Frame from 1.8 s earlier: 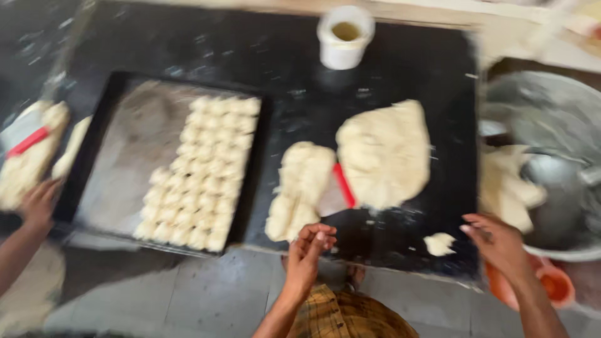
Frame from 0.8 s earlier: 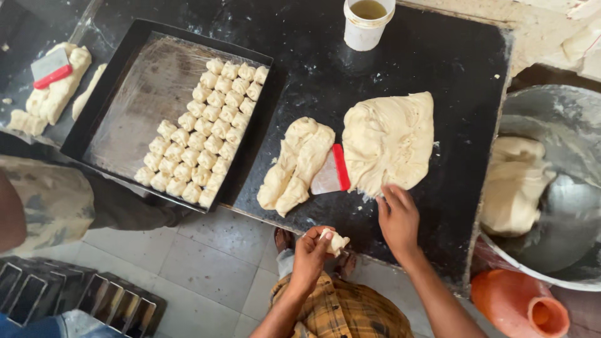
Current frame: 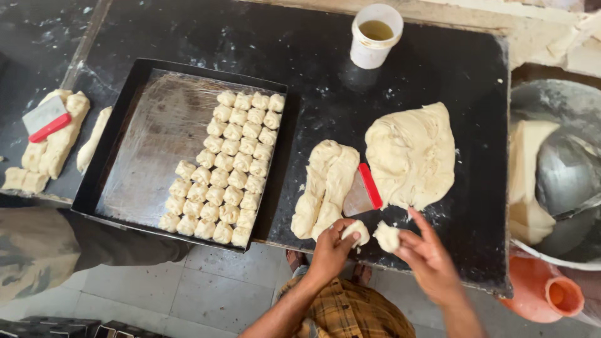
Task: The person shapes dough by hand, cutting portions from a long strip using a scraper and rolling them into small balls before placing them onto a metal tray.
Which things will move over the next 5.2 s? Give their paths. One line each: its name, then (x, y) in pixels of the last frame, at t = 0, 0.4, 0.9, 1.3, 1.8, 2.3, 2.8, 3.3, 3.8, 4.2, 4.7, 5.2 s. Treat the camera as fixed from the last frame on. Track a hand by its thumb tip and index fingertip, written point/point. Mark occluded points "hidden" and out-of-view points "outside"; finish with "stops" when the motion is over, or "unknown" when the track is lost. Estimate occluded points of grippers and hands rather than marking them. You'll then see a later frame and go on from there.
small dough piece: (356, 233) (380, 251) (402, 257) (399, 265) (389, 248) (382, 219) (399, 229) (401, 241) (274, 184) (192, 152) (186, 156) (186, 156)
long dough strip: (312, 190) (312, 190) (312, 190) (312, 190) (312, 190) (312, 190) (312, 190) (312, 190) (312, 190) (312, 190) (308, 184) (303, 222)
left hand: (359, 235)/(358, 225) (380, 250)/(380, 229) (386, 255)/(399, 244) (407, 272)/(412, 258) (378, 245)/(384, 227) (392, 225)/(383, 207) (392, 223)/(393, 213) (396, 247)/(401, 222) (258, 208)/(254, 188) (212, 226)/(211, 215) (276, 223)/(282, 215) (269, 231)/(301, 211)
right hand: (399, 253)/(405, 219) (385, 269)/(387, 245) (405, 272)/(403, 261) (418, 252)/(398, 248) (388, 270)/(392, 240) (394, 240)/(398, 233) (430, 233)/(425, 218) (394, 240)/(381, 203) (281, 182)/(271, 173) (194, 154)/(188, 142) (326, 154)/(324, 137) (291, 267)/(291, 246)

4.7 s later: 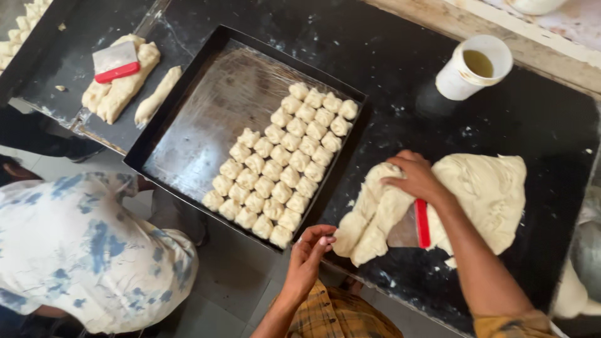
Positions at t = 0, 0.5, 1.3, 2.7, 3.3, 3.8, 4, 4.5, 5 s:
long dough strip: (364, 207) (358, 249) (286, 303) (403, 311) (402, 306) (398, 300) (412, 301) (413, 303) (458, 303)
twisted dough strip: (387, 218) (387, 218) (387, 218) (378, 230) (492, 155) (418, 145) stops
left hand: (324, 237)/(331, 230) (317, 244)/(354, 235) (237, 312)/(281, 290) (352, 269)/(389, 288) (349, 263)/(387, 283) (348, 257)/(385, 274) (357, 256)/(393, 275) (370, 255)/(403, 278) (382, 230)/(424, 263)
right hand: (386, 180)/(390, 162) (330, 288)/(335, 267) (325, 266)/(329, 248) (382, 219)/(391, 204) (499, 165)/(549, 143) (472, 234)/(480, 226) (471, 301)/(480, 296) (434, 320)/(448, 306) outside/(515, 330)

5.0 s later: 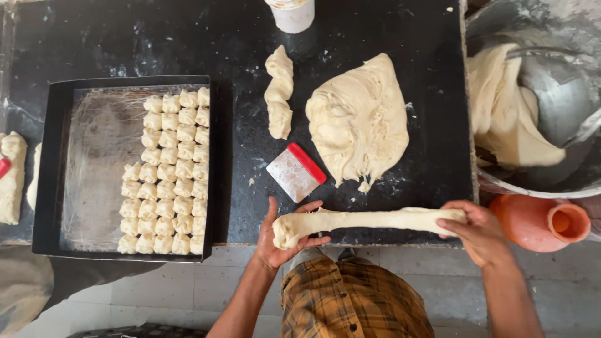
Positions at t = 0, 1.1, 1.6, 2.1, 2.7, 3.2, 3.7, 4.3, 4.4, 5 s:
long dough strip: (369, 220) (330, 229) (351, 216) (355, 217) (368, 215) (394, 210) (386, 213) (372, 214) (368, 209) (360, 211)
left hand: (267, 195)/(321, 203) (377, 232)/(390, 204) (404, 243)/(403, 205) (412, 249)/(405, 208) (281, 235)/(264, 227) (276, 229)/(273, 215) (244, 237)/(253, 225) (242, 249)/(234, 217) (249, 248)/(236, 220) (259, 248)/(242, 221)
right hand: (444, 223)/(445, 211) (398, 233)/(398, 218) (454, 183)/(448, 175) (432, 225)/(442, 182) (384, 254)/(396, 202) (323, 272)/(344, 222) (275, 278)/(293, 223) (250, 277)/(261, 224) (259, 279)/(266, 224) (320, 244)/(330, 199)

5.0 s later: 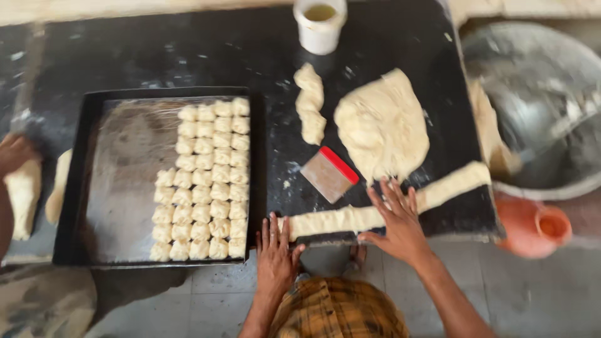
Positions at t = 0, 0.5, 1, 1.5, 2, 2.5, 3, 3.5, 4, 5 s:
red-handled dough scraper: (330, 174) (331, 174) (471, 191) (493, 156) (473, 171) (455, 180) (424, 193) (396, 202) (364, 204) (315, 225)
long dough strip: (377, 216) (402, 206) (376, 218) (346, 222) (346, 222) (346, 222) (346, 222) (346, 222) (336, 226) (327, 235)
left hand: (302, 242)/(284, 214) (299, 238)/(285, 213) (309, 243)/(281, 215) (370, 231)/(359, 210) (417, 233)/(419, 224) (404, 231)/(406, 223) (349, 233)/(351, 227) (317, 239)/(320, 233) (297, 231)/(295, 217) (293, 235)/(287, 216)
right hand: (361, 235)/(371, 189) (326, 189)/(351, 163) (470, 194)/(494, 180) (490, 169)/(504, 158) (474, 186)/(482, 174) (456, 195)/(463, 179) (428, 207)/(437, 189) (400, 214)/(410, 203) (372, 219)/(381, 208) (325, 240)/(335, 224)

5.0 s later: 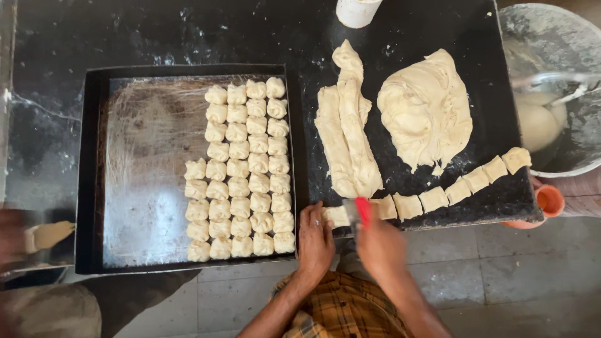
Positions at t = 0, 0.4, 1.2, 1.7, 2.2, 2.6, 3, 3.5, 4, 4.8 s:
red-handled dough scraper: (357, 211) (366, 234) (382, 130) stops
small dough piece: hidden (340, 229) (376, 217) (441, 214) (458, 197) (475, 175) (450, 161) (463, 169) (449, 178) (193, 129)
tiny dough scrap: hidden hidden hidden hidden hidden hidden (466, 199) (482, 130) stops
left hand: (327, 222)/(319, 202) (329, 231)/(329, 220) (373, 220)/(370, 197) (440, 219)/(443, 202) (463, 206)/(454, 185) (474, 176)/(461, 163) (462, 164)/(447, 151) (461, 167)/(454, 159) (459, 175)/(451, 162) (260, 223)/(246, 208)
right hand: (362, 226)/(372, 209) (366, 231)/(378, 207) (375, 211)/(370, 207) (443, 203)/(431, 179) (459, 193)/(456, 188) (487, 201)/(501, 183) (473, 199)/(475, 192) (484, 161)/(485, 150) (457, 166)/(441, 145) (196, 136)/(186, 126)

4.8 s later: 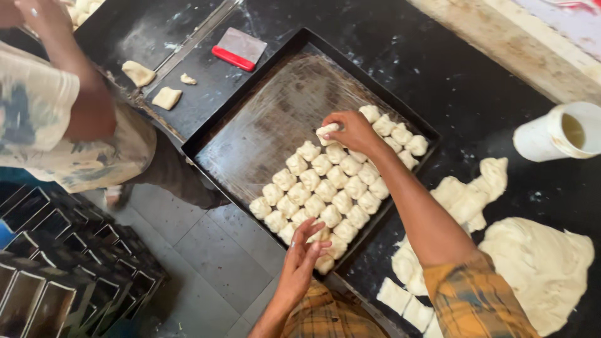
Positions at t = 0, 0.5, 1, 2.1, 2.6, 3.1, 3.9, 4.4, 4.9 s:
small dough piece: (393, 296) (393, 296) (395, 307) outside (446, 330) (450, 330) outside outside outside
left hand: (317, 244)/(314, 221) (335, 244)/(343, 236) (376, 299)/(381, 293) outside/(441, 331) (439, 331)/(447, 320) (439, 325)/(454, 316) outside outside outside
right hand: (326, 139)/(325, 127) (406, 236)/(403, 231) (395, 311)/(400, 305) outside/(498, 330) outside/(449, 332) (434, 337)/(448, 324) outside outside outside

